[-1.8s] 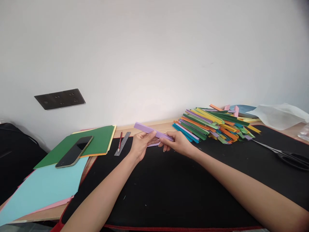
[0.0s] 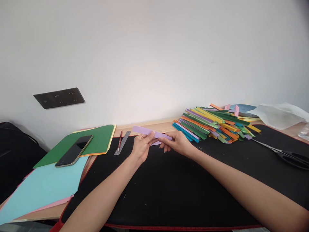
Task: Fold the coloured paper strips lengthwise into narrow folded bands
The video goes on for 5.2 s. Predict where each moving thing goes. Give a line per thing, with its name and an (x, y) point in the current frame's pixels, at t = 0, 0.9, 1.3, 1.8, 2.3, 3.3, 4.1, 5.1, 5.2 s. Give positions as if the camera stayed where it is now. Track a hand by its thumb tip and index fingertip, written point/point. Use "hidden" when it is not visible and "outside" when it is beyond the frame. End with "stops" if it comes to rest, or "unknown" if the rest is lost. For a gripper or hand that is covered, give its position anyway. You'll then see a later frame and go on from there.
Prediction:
lilac paper strip: (153, 134) (154, 135) (153, 133) (152, 135) (152, 134) (157, 135) (160, 137) (162, 140) (163, 141)
left hand: (156, 133)/(156, 135) (157, 133)/(158, 135) (157, 133)/(157, 134) (158, 134)/(159, 136) (157, 134)/(156, 135) (149, 126)/(150, 129) (156, 132)/(155, 131) (157, 133)/(158, 134) (157, 133)/(158, 134)
right hand: (159, 138)/(162, 146) (158, 140)/(162, 147) (159, 141)/(160, 148) (159, 144)/(160, 148) (162, 145)/(159, 146) (162, 142)/(162, 148) (160, 140)/(163, 146) (161, 144)/(160, 144) (161, 149)/(159, 144)

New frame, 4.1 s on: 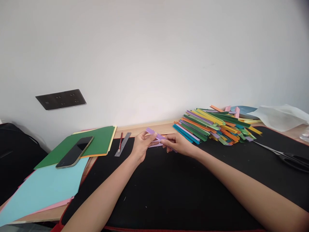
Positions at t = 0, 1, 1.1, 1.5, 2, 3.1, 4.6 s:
right hand: (161, 142)/(164, 147) (161, 146)/(160, 145) (161, 151)/(159, 146) (160, 148)/(160, 149) (158, 145)/(160, 147) (159, 142)/(161, 146) (159, 142)/(161, 147)

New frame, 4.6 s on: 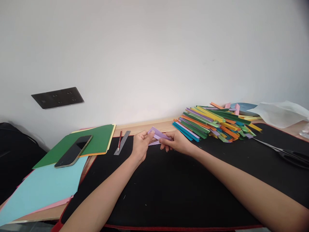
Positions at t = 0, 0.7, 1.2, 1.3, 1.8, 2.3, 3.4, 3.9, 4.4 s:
lilac paper strip: (164, 137) (165, 136) (166, 138) (166, 138) (167, 138) (163, 136) (157, 133) (153, 132) (153, 132)

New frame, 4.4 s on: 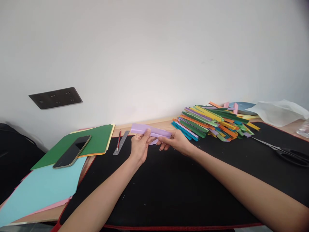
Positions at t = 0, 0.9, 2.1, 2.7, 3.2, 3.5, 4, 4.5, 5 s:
lilac paper strip: (152, 132) (152, 133) (154, 132) (158, 136) (151, 132) (144, 129) (160, 148) (162, 133) (164, 138)
left hand: (152, 129)/(153, 134) (152, 130)/(151, 134) (154, 131)/(156, 132) (159, 135)/(160, 140) (151, 130)/(151, 132) (146, 127)/(145, 128) (164, 145)/(163, 146) (154, 133)/(157, 136) (155, 133)/(155, 136)
right hand: (158, 138)/(158, 142) (157, 138)/(157, 143) (160, 140)/(160, 134) (158, 143)/(156, 145) (160, 144)/(158, 144) (160, 143)/(161, 144) (161, 136)/(159, 133) (171, 124)/(172, 125) (171, 127)/(170, 127)

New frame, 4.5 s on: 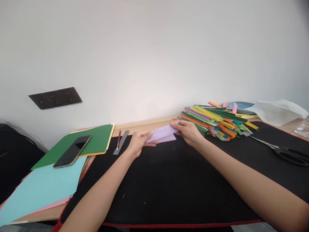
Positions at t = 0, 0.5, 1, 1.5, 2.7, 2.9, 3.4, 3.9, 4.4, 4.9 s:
lilac paper strip: (161, 133) (163, 137) (166, 138) (166, 141) (164, 139) (163, 137) stops
left hand: (154, 133)/(157, 135) (154, 133)/(155, 135) (159, 142)/(160, 132) (158, 137)/(159, 133) (158, 137)/(157, 133) (157, 135)/(157, 134) stops
right hand: (170, 123)/(171, 124) (170, 127)/(170, 126) (165, 134)/(161, 134) (163, 137)/(160, 136) (160, 143)/(158, 138) (160, 142)/(159, 138) (160, 140)/(161, 139) (159, 140)/(161, 138) (159, 139)/(162, 137) (160, 140)/(161, 134)

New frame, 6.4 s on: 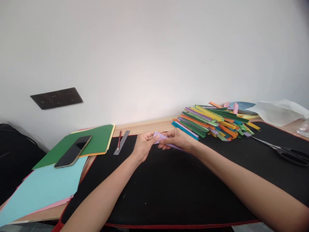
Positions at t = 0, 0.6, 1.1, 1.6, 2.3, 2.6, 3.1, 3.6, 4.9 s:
lilac paper strip: (167, 141) (167, 139) (158, 134) (153, 129) (152, 128) stops
left hand: (161, 136)/(164, 133) (160, 135)/(162, 131) (155, 130)/(157, 124) (147, 126)/(152, 125) (146, 124)/(152, 125) (145, 124)/(151, 125) (143, 123)/(148, 124) stops
right hand: (159, 142)/(159, 144) (159, 142)/(159, 144) (161, 138)/(161, 142) (162, 136)/(166, 134) (165, 131)/(167, 132) stops

